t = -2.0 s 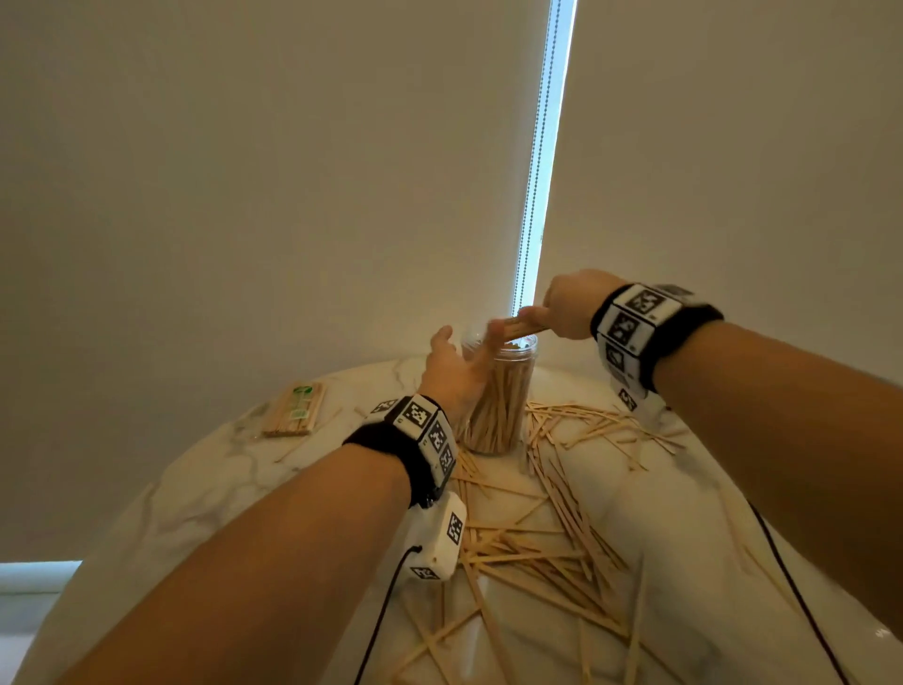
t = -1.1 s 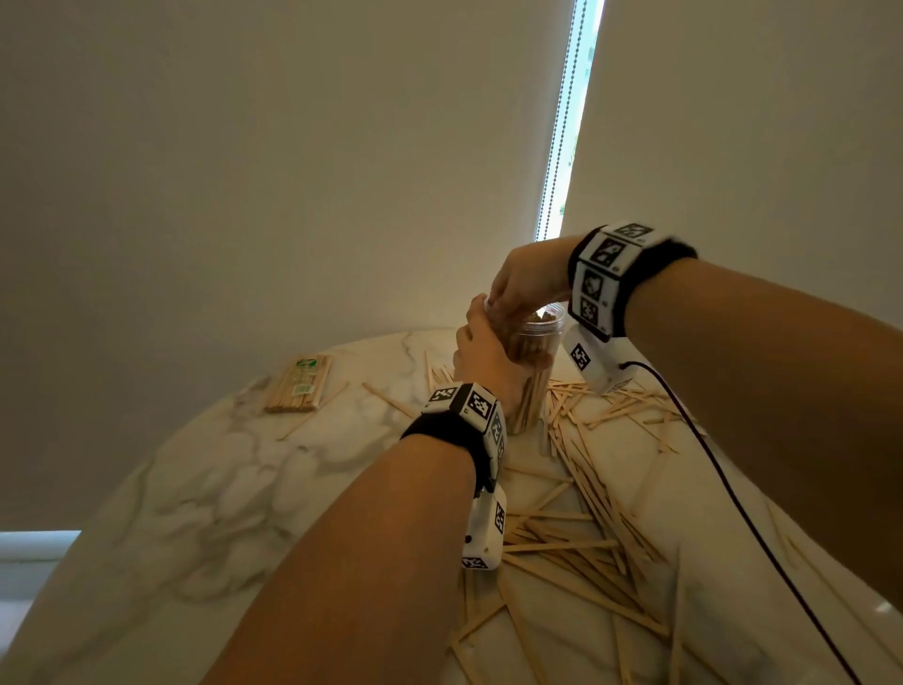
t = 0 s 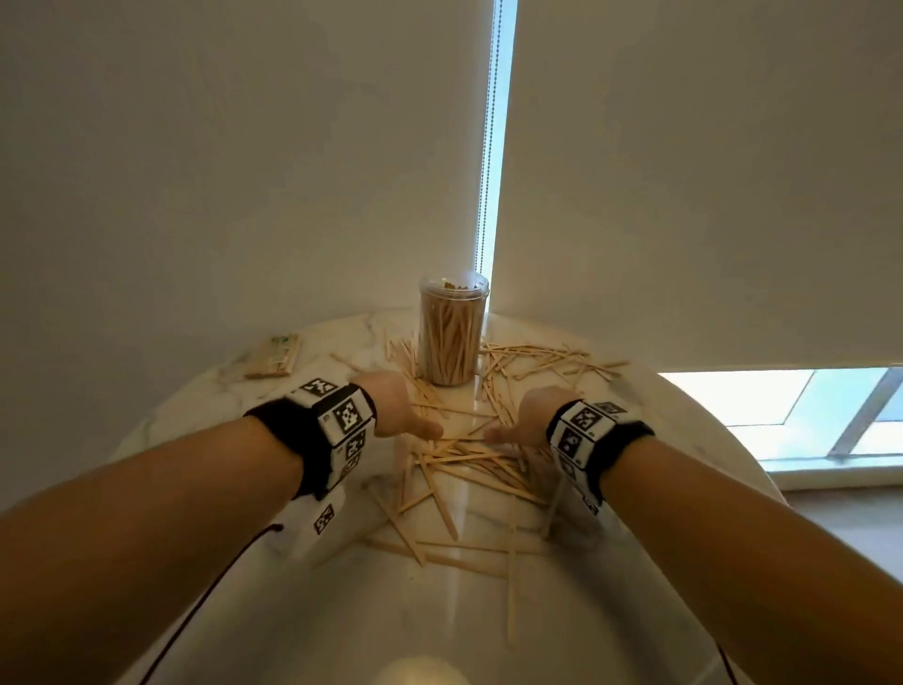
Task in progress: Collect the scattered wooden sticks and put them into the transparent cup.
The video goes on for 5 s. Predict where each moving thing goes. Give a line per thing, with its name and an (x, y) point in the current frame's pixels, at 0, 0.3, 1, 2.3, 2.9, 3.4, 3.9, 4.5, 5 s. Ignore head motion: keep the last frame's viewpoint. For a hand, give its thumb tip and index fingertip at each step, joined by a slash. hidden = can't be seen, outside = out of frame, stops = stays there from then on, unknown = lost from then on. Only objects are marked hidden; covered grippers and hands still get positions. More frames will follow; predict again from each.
bunch of wooden sticks: (477, 463) (477, 463) (474, 474) (463, 462) (478, 466) (475, 394) (385, 373) (423, 382) (411, 342)
left hand: (448, 425)/(396, 425) (429, 524)/(380, 512) (412, 472)/(391, 452) (422, 426)/(411, 417) (386, 404)/(371, 395) (422, 314)/(432, 364) (373, 321)/(396, 337) (455, 372)/(466, 379) (389, 290)/(409, 304)
right hand: (479, 432)/(536, 442) (499, 445)/(514, 436) (505, 461)/(519, 464) (489, 473)/(494, 475) (517, 476)/(513, 478) (466, 391)/(467, 410) (401, 390)/(410, 387) (416, 320)/(398, 329) (418, 379)/(428, 384)

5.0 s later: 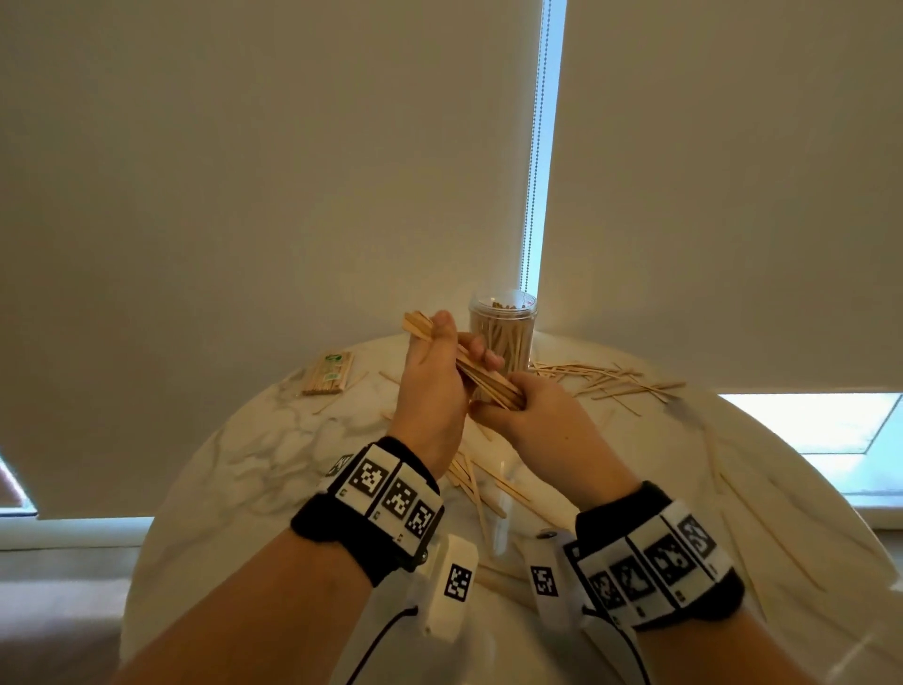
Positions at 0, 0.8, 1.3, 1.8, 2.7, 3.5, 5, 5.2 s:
bunch of wooden sticks: (466, 363) (507, 387) (516, 384) (553, 303) (501, 323) hidden hidden hidden
bunch of wooden sticks: hidden hidden hidden hidden hidden hidden (506, 442) (471, 415)
left hand: (445, 313)/(465, 326) (490, 311)/(505, 346) (499, 327)/(511, 376) (487, 336)/(445, 295) (524, 334)/(477, 296) (534, 328)/(484, 309) (454, 409)/(453, 445) (471, 386)/(500, 416)
right hand: (472, 399)/(482, 405) (512, 412)/(529, 438) (529, 361)/(537, 399) (561, 283)/(570, 319) (484, 304)/(491, 310) (506, 279)/(511, 295) (508, 451)/(504, 450) (471, 438)/(469, 426)

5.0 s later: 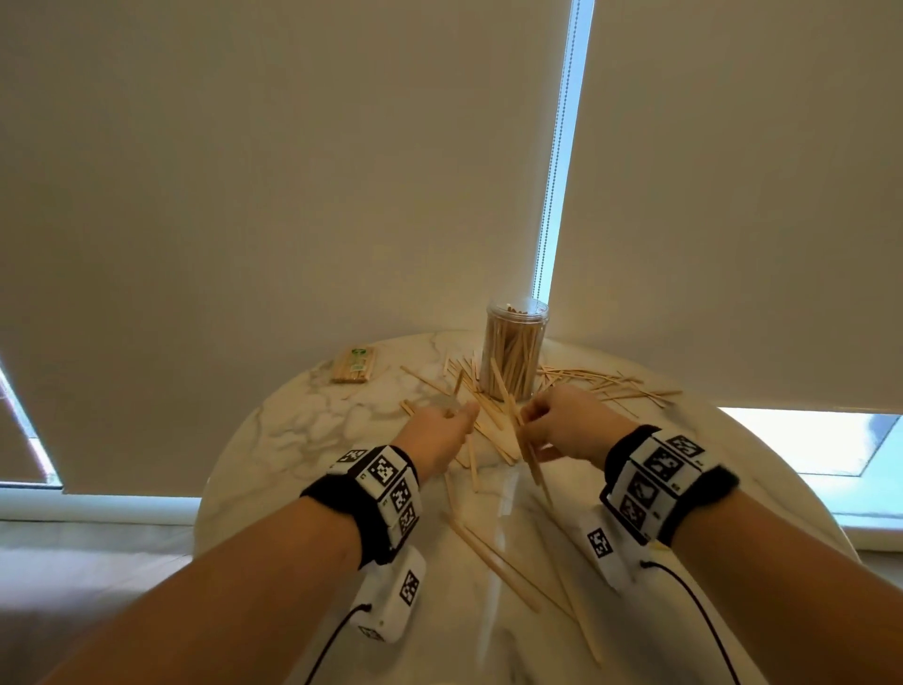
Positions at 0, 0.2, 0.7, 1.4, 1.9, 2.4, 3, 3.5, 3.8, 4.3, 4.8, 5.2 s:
bunch of wooden sticks: (519, 427) (491, 399) (485, 438) (504, 533) (510, 551) (505, 525) (561, 448) (660, 492) (657, 504) (576, 479) (606, 399) (602, 391)
left hand: (475, 396)/(472, 428) (492, 375)/(515, 404) (483, 458)/(478, 472) (499, 563)/(500, 549) (491, 556)/(480, 546) (500, 541)/(485, 536) (567, 444)/(571, 475) (667, 540)/(641, 521) (648, 535)/(622, 521) (574, 497)/(552, 494) (587, 417)/(582, 426) (615, 419)/(576, 404)
right hand: (520, 434)/(517, 434) (491, 418)/(490, 408) (530, 549)/(577, 541) (585, 550)/(605, 562) (607, 521)/(608, 536) (597, 529)/(600, 538) (570, 471)/(579, 483) (708, 517)/(729, 502) (713, 516)/(725, 518) (727, 507)/(734, 503) (702, 479)/(711, 485) (692, 429)/(695, 438)

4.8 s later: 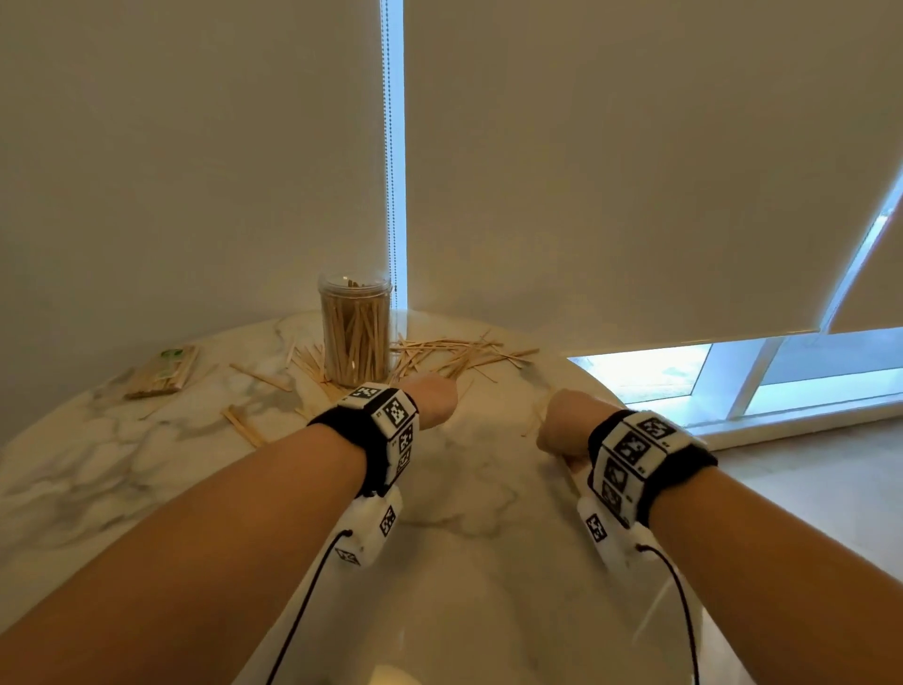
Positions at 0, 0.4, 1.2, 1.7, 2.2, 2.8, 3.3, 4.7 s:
bunch of wooden sticks: (454, 370) (457, 360) (443, 411) (388, 389) (359, 425) (336, 467) (352, 419) (355, 295)
left hand: (436, 393)/(434, 402) (471, 388)/(433, 377) (423, 434)/(413, 422) (398, 392)/(413, 409) (373, 435)/(375, 463) (392, 504)/(373, 441) (268, 349)/(303, 392) (378, 316)/(323, 258)
right hand: (548, 436)/(554, 442) (542, 386)/(547, 394) (509, 445)/(516, 442) (438, 411)/(437, 405) (385, 312)/(384, 328) (309, 421)/(365, 456) (407, 381)/(437, 425) (352, 270)/(356, 271)

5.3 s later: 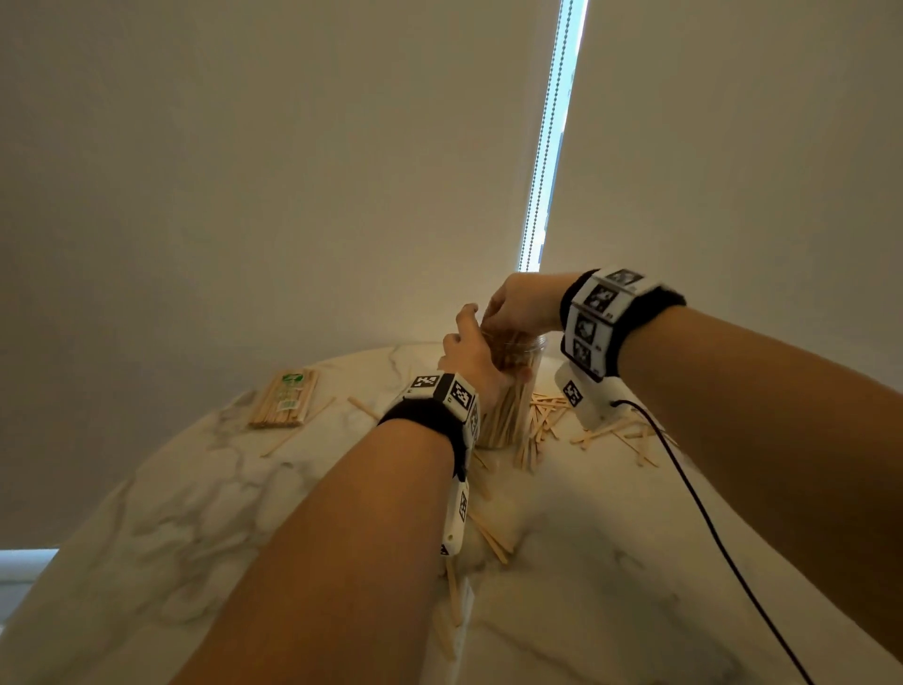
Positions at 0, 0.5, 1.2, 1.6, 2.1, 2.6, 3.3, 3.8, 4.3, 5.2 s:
bunch of wooden sticks: hidden hidden hidden hidden (470, 542) (502, 549) (522, 495) (471, 490) (434, 490) (302, 395)
left hand: (529, 371)/(472, 309) (529, 374)/(473, 309) (485, 398)/(431, 344) (377, 471)/(316, 497) (379, 463)/(360, 462) (412, 482)/(382, 465) (371, 537)/(361, 517) (482, 440)/(497, 507) (412, 565)/(420, 539) (296, 422)/(286, 416)
right hand: (486, 321)/(492, 325) (487, 318)/(491, 327) (465, 461)/(494, 477) (417, 543)/(454, 523) (470, 546)/(486, 528) (492, 546)/(511, 538) (530, 537)/(530, 530) (466, 532)/(467, 528) (569, 618)/(570, 593) (440, 449)/(449, 453)

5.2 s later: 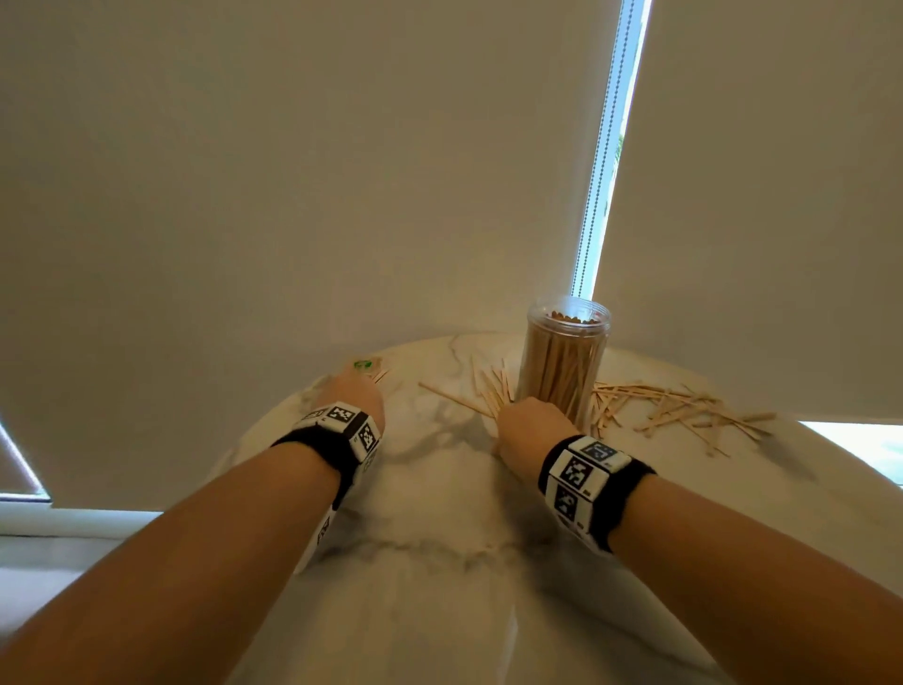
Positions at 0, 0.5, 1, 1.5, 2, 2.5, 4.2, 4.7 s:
bunch of wooden sticks: (375, 379) (428, 416) (465, 373) (495, 394) (522, 444) (428, 377) hidden hidden
left hand: (371, 404)/(361, 398) (399, 449)/(391, 449) (465, 385)/(482, 417) (496, 391)/(517, 416) (548, 451)/(543, 482) (452, 356)/(467, 380) unknown
right hand: (505, 431)/(513, 436) (530, 468)/(535, 465) (545, 435)/(540, 435) (506, 434)/(503, 439) (532, 335)/(515, 369) (435, 526)/(447, 531) (438, 411)/(444, 412) (500, 485)/(488, 483)

